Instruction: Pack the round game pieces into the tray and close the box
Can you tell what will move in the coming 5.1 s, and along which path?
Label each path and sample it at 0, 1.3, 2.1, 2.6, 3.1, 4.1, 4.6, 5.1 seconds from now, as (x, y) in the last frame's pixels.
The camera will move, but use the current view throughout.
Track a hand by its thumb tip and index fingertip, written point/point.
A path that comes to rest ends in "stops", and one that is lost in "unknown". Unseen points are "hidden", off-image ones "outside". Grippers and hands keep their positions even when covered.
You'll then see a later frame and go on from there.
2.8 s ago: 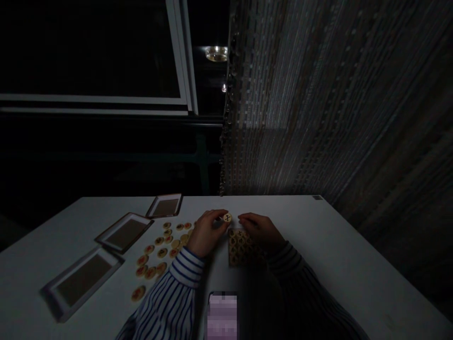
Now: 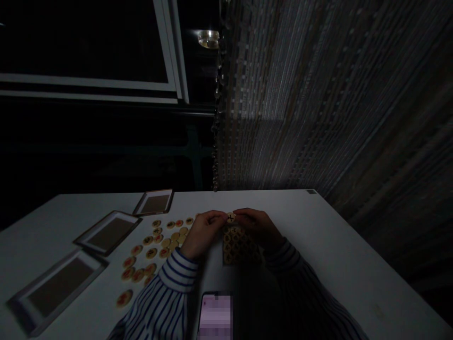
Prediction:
round wooden game piece: (231, 218) (232, 221) (233, 219) (233, 219) (232, 219) (240, 212) (242, 211) (243, 219)
left hand: (229, 216)/(230, 217) (230, 217)/(235, 219) (230, 217)/(233, 218) (233, 219)/(235, 220) (232, 219)/(233, 219) (226, 222)/(227, 219) (225, 226)/(226, 222) (224, 228)/(224, 222)
right hand: (236, 218)/(232, 215) (236, 219)/(231, 217) (235, 219)/(233, 214) (233, 222)/(234, 216) (235, 219)/(231, 213) (242, 217)/(239, 207) (243, 215)/(241, 208) (243, 222)/(242, 217)

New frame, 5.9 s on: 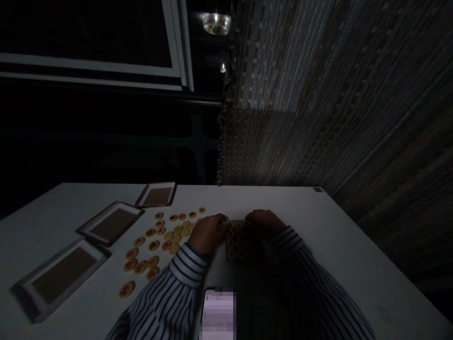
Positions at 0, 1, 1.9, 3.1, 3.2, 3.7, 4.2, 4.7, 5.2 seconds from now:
right hand: (248, 224)/(249, 224) (249, 224)/(247, 223) (247, 226)/(248, 227) (255, 211)/(251, 210) (255, 210)/(251, 209) (252, 211)/(247, 208) (221, 216)/(221, 210) (186, 214)/(186, 213) (171, 210)/(168, 211)

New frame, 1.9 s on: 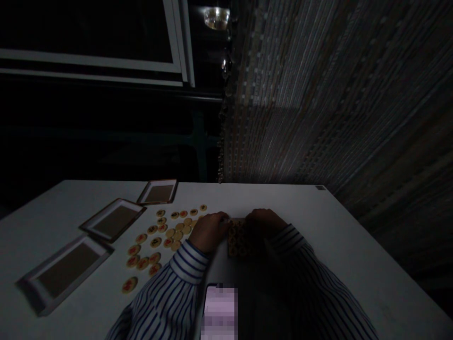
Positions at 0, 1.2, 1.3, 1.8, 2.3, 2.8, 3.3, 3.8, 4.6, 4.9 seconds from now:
round wooden game piece: hidden hidden hidden hidden hidden (160, 220) (160, 220) (159, 215) (155, 204) (158, 204)
right hand: (248, 223)/(249, 225) (256, 208)/(253, 208) (256, 207)/(252, 207) (253, 208)/(248, 206) (223, 214)/(223, 208) (187, 211)/(188, 211) (173, 208)/(169, 208) (168, 211)/(166, 213) (163, 204)/(156, 204) (168, 203)/(158, 203)

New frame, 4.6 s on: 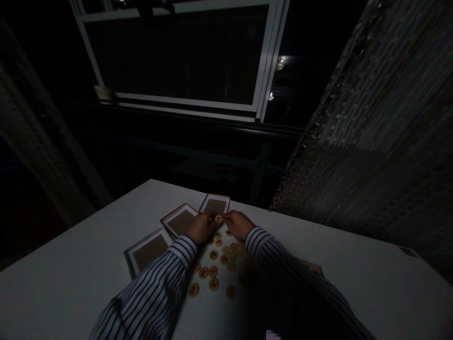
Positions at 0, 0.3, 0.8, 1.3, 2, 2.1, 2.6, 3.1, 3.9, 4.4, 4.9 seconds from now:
round wooden game piece: (219, 218) (226, 220) (249, 234) (282, 258) (303, 253) (305, 253) (305, 251) (305, 251) (308, 255) stops
left hand: (218, 222)/(221, 218) (225, 223)/(228, 218) (252, 239)/(250, 230) (287, 266)/(285, 255) (310, 262)/(304, 250) (313, 260)/(306, 249) (307, 253)/(305, 247) (307, 254)/(307, 246) (308, 251)/(309, 252) (311, 256)/(313, 254) (312, 256)/(315, 253)
right hand: (226, 221)/(218, 218) (236, 222)/(225, 219) (262, 236)/(249, 231) (289, 256)/(283, 255) (312, 255)/(307, 252) (313, 254)/(309, 251) (313, 255)/(308, 251) (312, 257)/(306, 249) (311, 262)/(310, 256) (312, 256)/(312, 260) (316, 260)/(309, 256)

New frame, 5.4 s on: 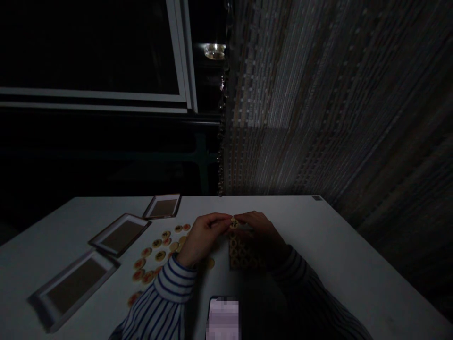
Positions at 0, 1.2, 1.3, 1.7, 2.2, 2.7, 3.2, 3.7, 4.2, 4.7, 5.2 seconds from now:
round wooden game piece: (234, 222) (253, 223) (253, 222) (255, 222) (256, 226) (255, 230) (257, 231) hidden hidden hidden hidden
left hand: (232, 221)/(234, 218) (225, 243)/(230, 239) (226, 245)/(230, 241) (227, 249)/(232, 246) (227, 251)/(231, 248) stops
right hand: (234, 232)/(232, 220) (255, 231)/(252, 218) (255, 231)/(251, 218) (257, 226)/(254, 218) (257, 228)/(255, 222) (257, 232)/(254, 228) (258, 235)/(255, 231) stops

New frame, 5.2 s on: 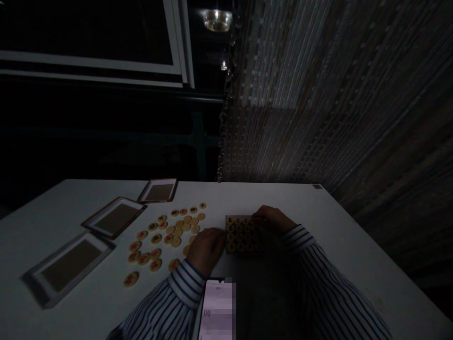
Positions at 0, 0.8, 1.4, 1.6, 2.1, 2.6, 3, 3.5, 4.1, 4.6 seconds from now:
left hand: (223, 238)/(228, 235) (223, 239)/(228, 236) (226, 247)/(228, 235) (227, 255)/(229, 240) (228, 256)/(232, 239) (227, 255)/(232, 240) (227, 255)/(232, 240) (227, 254)/(232, 240) (227, 255)/(233, 241) (223, 255)/(225, 238)
right hand: (256, 221)/(253, 219) (257, 221)/(253, 220) (269, 236)/(263, 220) (269, 256)/(265, 231) (261, 253)/(257, 237) (262, 251)/(256, 237) (260, 250)/(254, 240) (259, 250)/(254, 239) (260, 250)/(256, 236) (267, 254)/(264, 231)

